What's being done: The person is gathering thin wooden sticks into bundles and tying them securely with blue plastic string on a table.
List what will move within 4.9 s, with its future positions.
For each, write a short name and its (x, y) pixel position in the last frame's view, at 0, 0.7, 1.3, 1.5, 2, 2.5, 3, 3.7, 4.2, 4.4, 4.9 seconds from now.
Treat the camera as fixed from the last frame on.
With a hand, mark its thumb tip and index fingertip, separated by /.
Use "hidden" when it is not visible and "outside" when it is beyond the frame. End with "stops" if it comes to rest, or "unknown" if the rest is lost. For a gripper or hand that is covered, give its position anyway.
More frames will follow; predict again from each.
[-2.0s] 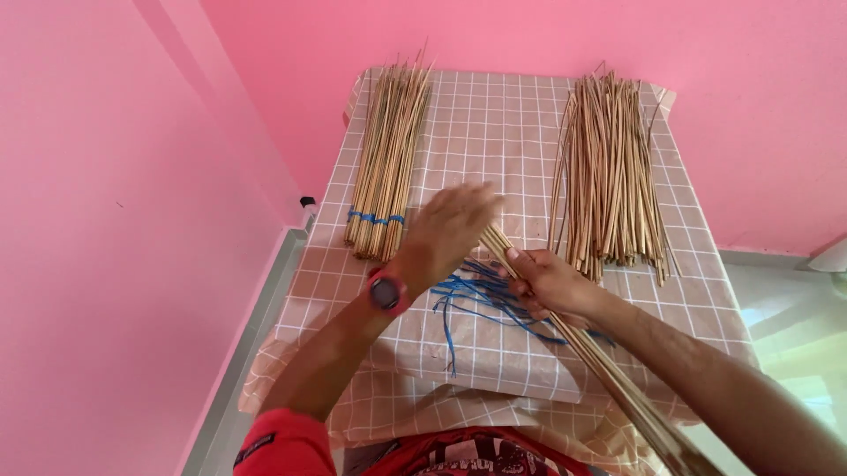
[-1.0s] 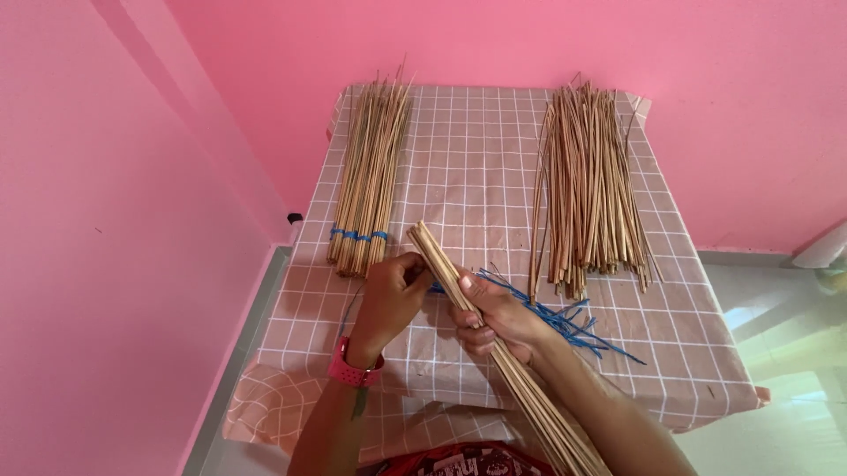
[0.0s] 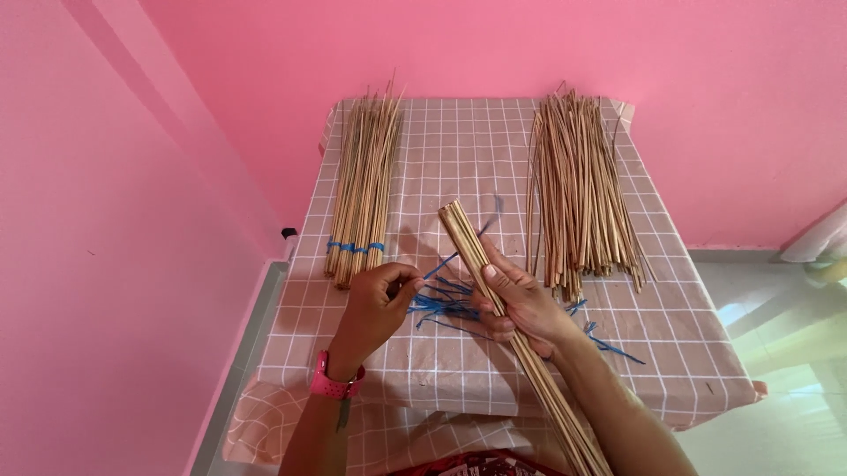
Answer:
bundle of thin wooden sticks: (535, 368) (562, 305) (553, 285) (563, 274) (559, 344) (522, 339) (507, 331) (509, 316) (525, 327) (518, 323) (509, 327)
blue plastic string: (457, 255) (481, 271) (482, 259) (492, 239) (469, 333) (458, 213) (455, 219) (464, 211) (475, 223) (480, 219) (469, 217)
left hand: (423, 284)/(422, 282) (440, 313)/(439, 302) (465, 246)/(478, 246) (480, 260)/(490, 262) (461, 308)/(460, 307) (453, 217)/(457, 221) (446, 223)/(454, 225) (431, 203)/(444, 210) (451, 216)/(457, 225) (465, 219)/(472, 219) (463, 221)/(468, 217)
right hand: (490, 269)/(476, 236) (500, 293)/(485, 269) (508, 288)/(486, 255) (513, 258)/(500, 224) (499, 340)/(480, 343) (475, 224)/(458, 219) (472, 216)/(459, 224) (487, 206)/(470, 210) (486, 212)/(487, 209) (496, 202)/(490, 205) (481, 204)/(473, 211)

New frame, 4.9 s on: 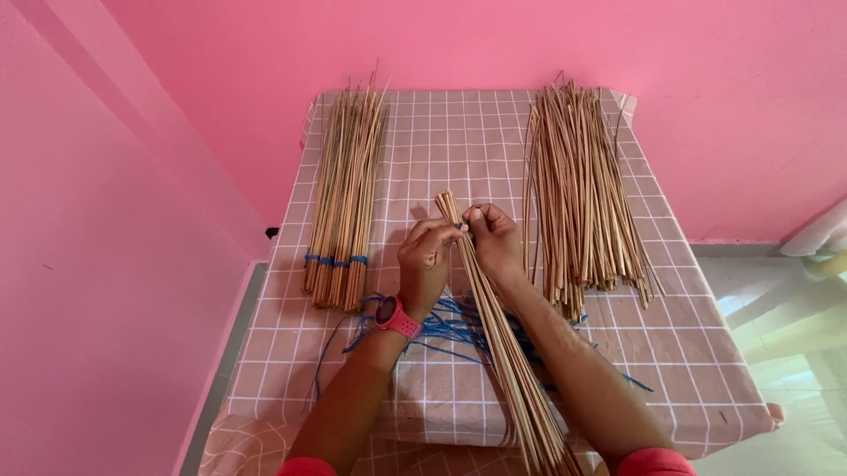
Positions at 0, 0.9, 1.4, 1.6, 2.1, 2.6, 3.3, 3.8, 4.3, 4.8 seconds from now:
bundle of thin wooden sticks: (504, 346) (505, 354) (504, 361) stops
blue plastic string: (459, 226) (452, 237) (447, 254) (447, 250) (442, 255) (448, 254) (445, 261) (444, 260) (443, 253) (441, 250)
left hand: (453, 233)/(458, 228) (451, 238)/(438, 222) (444, 248)/(434, 234) (446, 248)/(433, 239) (444, 250)/(442, 240) (447, 253)/(441, 248) (433, 259)/(437, 253) (434, 257)/(436, 252) (441, 248)/(441, 246) (434, 248)/(446, 233)
right hand: (472, 210)/(464, 217) (457, 232)/(452, 230) (452, 252)/(438, 250) (447, 257)/(440, 251) (446, 246)/(440, 248) (450, 244)/(445, 244) (449, 254)/(444, 256) (449, 260)/(443, 258) (448, 249)/(445, 237) (442, 255)/(440, 240)

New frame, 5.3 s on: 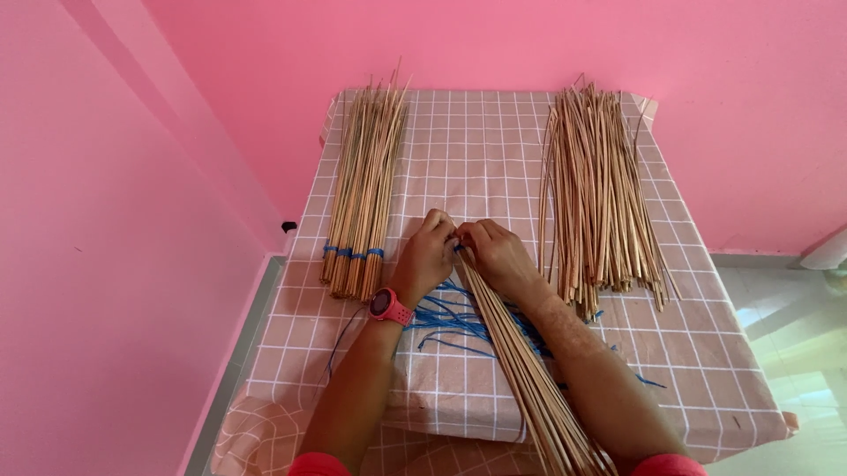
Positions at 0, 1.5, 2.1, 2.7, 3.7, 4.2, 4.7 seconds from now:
bundle of thin wooden sticks: (516, 357) (516, 360) (528, 345) (572, 21) (530, 80) (588, 97) (596, 92)
blue plastic string: (458, 247) (462, 253) (474, 222) (560, 147) (469, 233) (497, 250) (504, 256)
left hand: (456, 241)/(455, 234) (459, 247)/(458, 245) (461, 265)/(460, 259) (464, 267)/(464, 262) (474, 247)/(471, 213) (496, 269)/(502, 262) (492, 264)/(517, 265)
right hand: (461, 248)/(464, 231) (470, 254)/(469, 242) (496, 256)/(473, 258) (559, 110)/(568, 110) (471, 214)/(472, 195) (515, 175)/(518, 180) (544, 179)/(523, 194)

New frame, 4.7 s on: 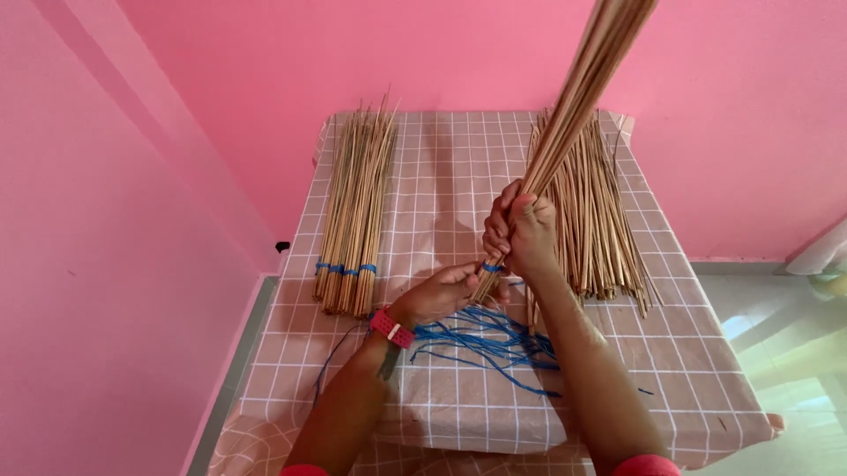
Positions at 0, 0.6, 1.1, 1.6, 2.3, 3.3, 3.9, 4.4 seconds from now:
bundle of thin wooden sticks: (569, 112) (538, 114) (497, 119) (472, 121) (556, 122) (562, 121) (508, 134) (530, 119)
blue plastic string: (491, 268) (484, 250) hidden hidden (482, 255) (481, 263) (475, 267) hidden
left hand: (481, 277)/(505, 277) (463, 245)/(472, 237) (441, 232)/(449, 220) (443, 234)/(449, 223) (482, 272)/(483, 251) (491, 288)/(496, 274) (445, 235)/(450, 214) (479, 252)/(473, 222)
right hand: (525, 194)/(507, 209) (477, 200)/(480, 206) (460, 220)/(471, 227) (449, 228)/(461, 231) (478, 205)/(488, 185) (494, 211)/(491, 208) (466, 221)/(467, 222) (468, 209)/(462, 202)

